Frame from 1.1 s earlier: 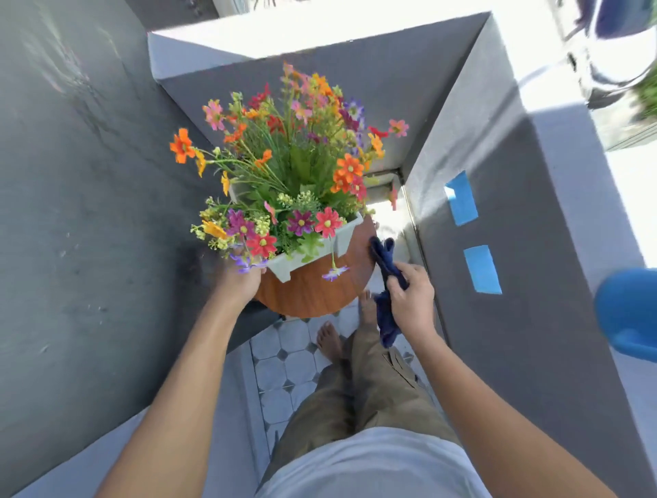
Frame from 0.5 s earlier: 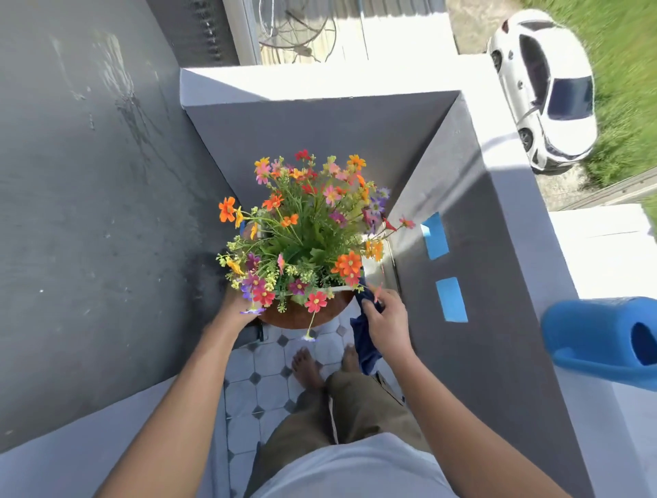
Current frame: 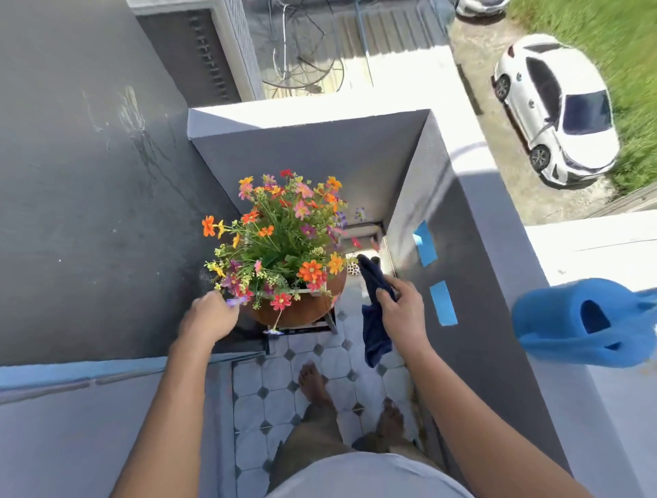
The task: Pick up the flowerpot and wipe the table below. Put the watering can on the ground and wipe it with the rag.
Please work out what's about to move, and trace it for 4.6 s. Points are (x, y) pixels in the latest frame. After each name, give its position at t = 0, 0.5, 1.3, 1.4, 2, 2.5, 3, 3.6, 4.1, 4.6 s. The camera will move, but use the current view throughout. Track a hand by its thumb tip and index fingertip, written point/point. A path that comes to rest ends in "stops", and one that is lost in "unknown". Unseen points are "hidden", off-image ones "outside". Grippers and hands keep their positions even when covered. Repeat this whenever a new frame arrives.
dark blue rag: (375, 310) outside outside outside (448, 312) (401, 337) (389, 326) (373, 316) (368, 281) (374, 283)
blue watering can: (582, 323) (582, 323) (608, 320) (595, 314) (393, 285) (371, 296) (372, 295) (379, 290) stops
left hand: (230, 299)/(224, 312) (615, 294)/(611, 302) outside (635, 294)/(639, 314) (403, 288)/(397, 295) (375, 295)/(368, 298) (374, 296)/(366, 298) (376, 301)/(374, 305) (368, 286)/(368, 281) (368, 279)/(374, 280)
right hand: (385, 291)/(374, 280) outside outside outside (457, 297)/(455, 287) (403, 323)/(402, 326) (390, 313)/(392, 313) (379, 314)/(378, 307) (383, 288)/(382, 282) (387, 284)/(380, 285)

